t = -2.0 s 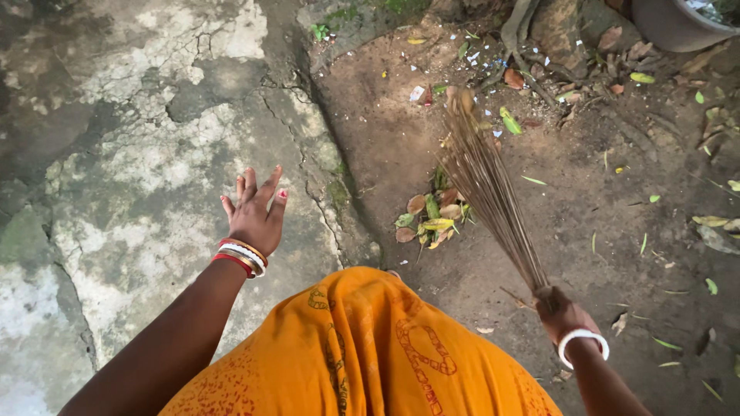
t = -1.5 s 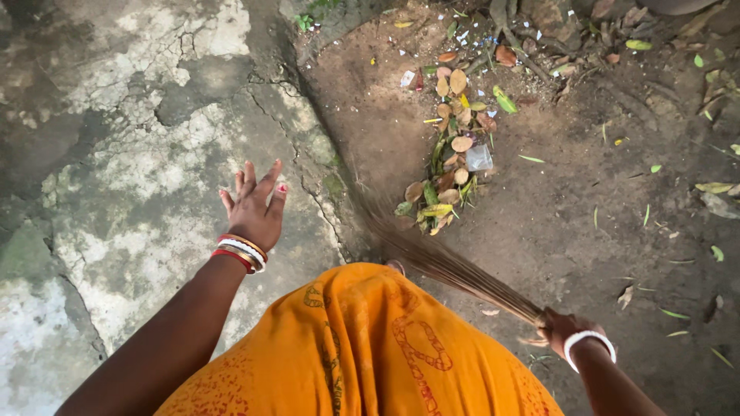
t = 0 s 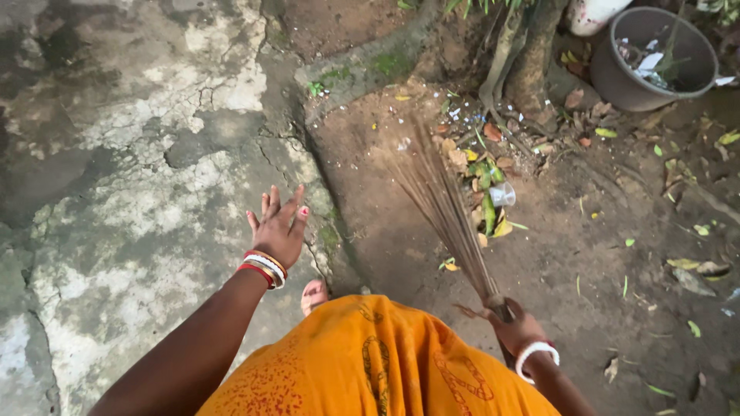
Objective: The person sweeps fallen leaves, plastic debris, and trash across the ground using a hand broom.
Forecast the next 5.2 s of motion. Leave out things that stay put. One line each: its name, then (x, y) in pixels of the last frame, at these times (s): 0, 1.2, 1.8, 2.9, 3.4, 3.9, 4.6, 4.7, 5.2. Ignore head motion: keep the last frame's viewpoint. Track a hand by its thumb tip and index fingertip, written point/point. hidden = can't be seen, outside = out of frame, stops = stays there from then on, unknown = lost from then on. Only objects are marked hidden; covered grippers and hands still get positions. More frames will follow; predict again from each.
brown stick hand broom: (453, 225) (418, 177) (386, 181) (472, 184) (374, 132) (356, 127) (464, 164) (464, 171) (376, 133)
pile of fallen leaves: (483, 191) (436, 120) (423, 103) (446, 163) (450, 148) (450, 148) (443, 155) (446, 154) (463, 147)
left hand: (305, 212)/(301, 187) (262, 97)/(265, 81) (297, 92)/(303, 77) (301, 91)/(308, 78) (268, 91)/(275, 76) (210, 96)/(213, 79) (286, 83)/(292, 66) (292, 83)/(299, 67) (273, 87)/(278, 69)
right hand: (488, 312)/(502, 301) (420, 221)/(423, 234) (401, 253)/(413, 259) (455, 253)/(472, 260) (383, 187)/(397, 190) (375, 171)/(385, 177) (432, 229)/(445, 238) (436, 230)/(448, 241) (389, 195)/(403, 197)

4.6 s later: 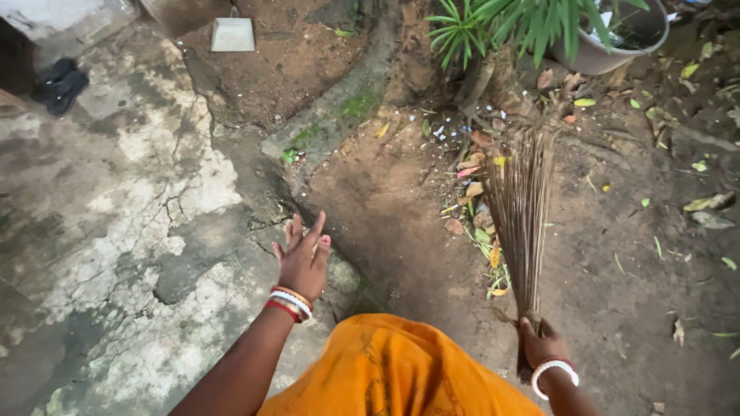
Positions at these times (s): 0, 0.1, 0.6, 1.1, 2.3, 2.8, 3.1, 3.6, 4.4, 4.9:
brown stick hand broom: (521, 231) (525, 239) (417, 230) (399, 194) (460, 191) (474, 197) (434, 153) (456, 182) (446, 179) (466, 218)
pile of fallen leaves: (480, 214) (482, 211) (500, 202) stops
left hand: (327, 241)/(323, 215) (334, 240)/(331, 214) (312, 251)/(307, 224) (251, 274)/(243, 249) (282, 256)/(277, 232) (326, 236)/(323, 210) (306, 253)/(301, 228) (297, 250)/(293, 225) (283, 259)/(279, 234) (322, 234)/(320, 207)
right hand: (523, 319)/(533, 318) (530, 321)/(539, 320) (468, 303)/(476, 293) (434, 233)/(443, 230) (453, 235)/(464, 238) (477, 272)/(490, 269) (435, 195)/(440, 197) (448, 229)/(456, 236) (428, 210)/(438, 212) (465, 297)/(478, 292)

